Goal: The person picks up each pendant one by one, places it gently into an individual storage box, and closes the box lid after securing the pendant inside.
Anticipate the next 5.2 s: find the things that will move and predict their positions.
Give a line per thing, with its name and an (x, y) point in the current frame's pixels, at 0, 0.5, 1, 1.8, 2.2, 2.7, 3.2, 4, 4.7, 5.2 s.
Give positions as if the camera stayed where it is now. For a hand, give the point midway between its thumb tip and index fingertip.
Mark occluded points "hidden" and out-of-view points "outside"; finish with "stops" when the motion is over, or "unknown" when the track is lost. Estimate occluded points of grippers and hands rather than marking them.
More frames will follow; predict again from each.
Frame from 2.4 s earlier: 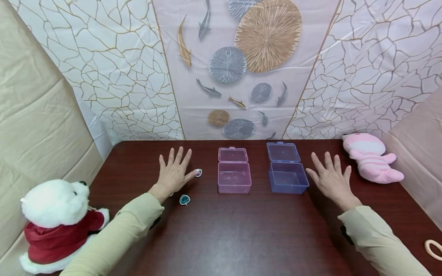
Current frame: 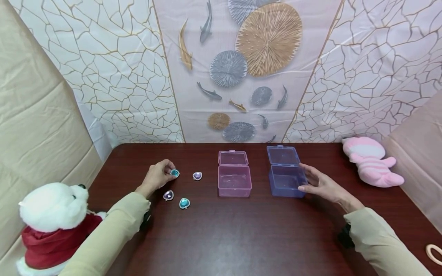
teal gem pendant: (175, 173) (217, 151) (282, 165) (296, 181) (297, 184) (294, 191) stops
left hand: (180, 172) (221, 152) (283, 164) (297, 179) (298, 182) (295, 186) (294, 184) (300, 174) (191, 190) (189, 201)

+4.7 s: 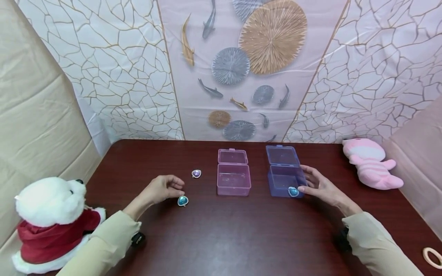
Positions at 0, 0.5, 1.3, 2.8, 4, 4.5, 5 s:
teal gem pendant: (183, 201) (183, 200) (230, 162) (294, 172) (296, 178) (295, 181) (293, 181)
left hand: (190, 188) (188, 199) (235, 162) (299, 171) (298, 177) (295, 178) unknown

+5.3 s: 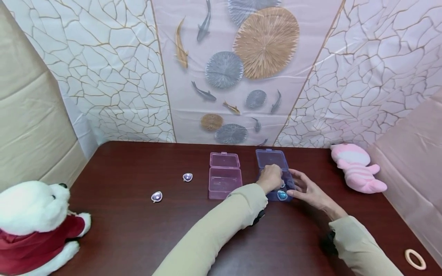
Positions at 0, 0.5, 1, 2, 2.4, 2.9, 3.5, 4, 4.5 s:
purple gem pendant: (157, 197) (157, 197) (157, 197) (158, 195) (178, 178) (225, 172) (234, 183) (234, 188) (234, 191)
left hand: (284, 180) (257, 158) (176, 169) (165, 194) (184, 177) (229, 170) (238, 181) (238, 186) (236, 187)
right hand: (292, 180) (296, 172) (252, 171) (239, 177) stops

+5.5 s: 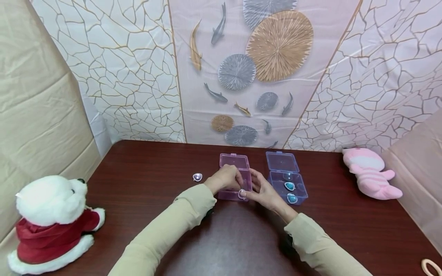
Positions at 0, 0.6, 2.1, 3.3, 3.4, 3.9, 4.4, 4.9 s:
purple gem pendant: (198, 177) (198, 177) (217, 165) (242, 176) (243, 177) (244, 180) (243, 182) (242, 183)
left hand: (244, 186) (201, 170) (222, 164) (245, 176) (246, 177) (247, 179) stops

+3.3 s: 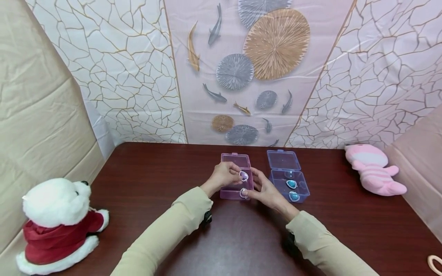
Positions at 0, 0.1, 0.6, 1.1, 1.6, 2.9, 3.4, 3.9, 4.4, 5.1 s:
purple gem pendant: (244, 193) (244, 193) (244, 193) (244, 193) (244, 193) (244, 193) (242, 193) (235, 188) (229, 186) (229, 187)
purple gem pendant: (243, 176) (244, 176) (245, 179) (244, 181) (243, 182) (243, 183) (241, 181) (235, 177) (229, 176) (228, 177)
pink translucent hinged box: (236, 183) (236, 183) (236, 183) (236, 183) (236, 183) (236, 183) (234, 182) (226, 178) (221, 176) (220, 177)
left hand: (246, 175) (247, 176) (248, 178) (247, 179) (246, 179) (221, 155) (224, 154) (218, 156) (213, 168) (212, 171)
right hand: (250, 179) (250, 179) (250, 179) (251, 179) (249, 179) (249, 179) (249, 179) (244, 174) (240, 172) (240, 173)

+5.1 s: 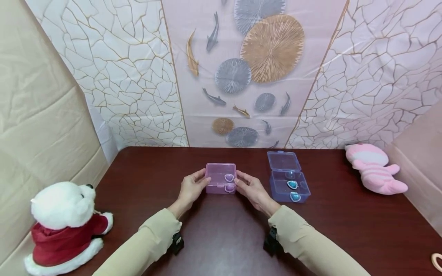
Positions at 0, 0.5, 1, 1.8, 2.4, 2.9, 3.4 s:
teal gem pendant: (295, 196) (295, 196) (295, 196) (289, 195) (279, 188) (274, 186) (273, 187)
teal gem pendant: (292, 185) (292, 185) (292, 185) (286, 183) (277, 177) (272, 175) (271, 176)
blue translucent hinged box: (289, 186) (289, 186) (289, 186) (283, 185) (274, 179) (269, 176) (267, 177)
left hand: (213, 172) (231, 154) (268, 158) (270, 155) (263, 153) (260, 165) (258, 173)
right hand: (241, 174) (288, 159) (309, 180) (301, 183) (291, 176) (291, 169) (287, 173)

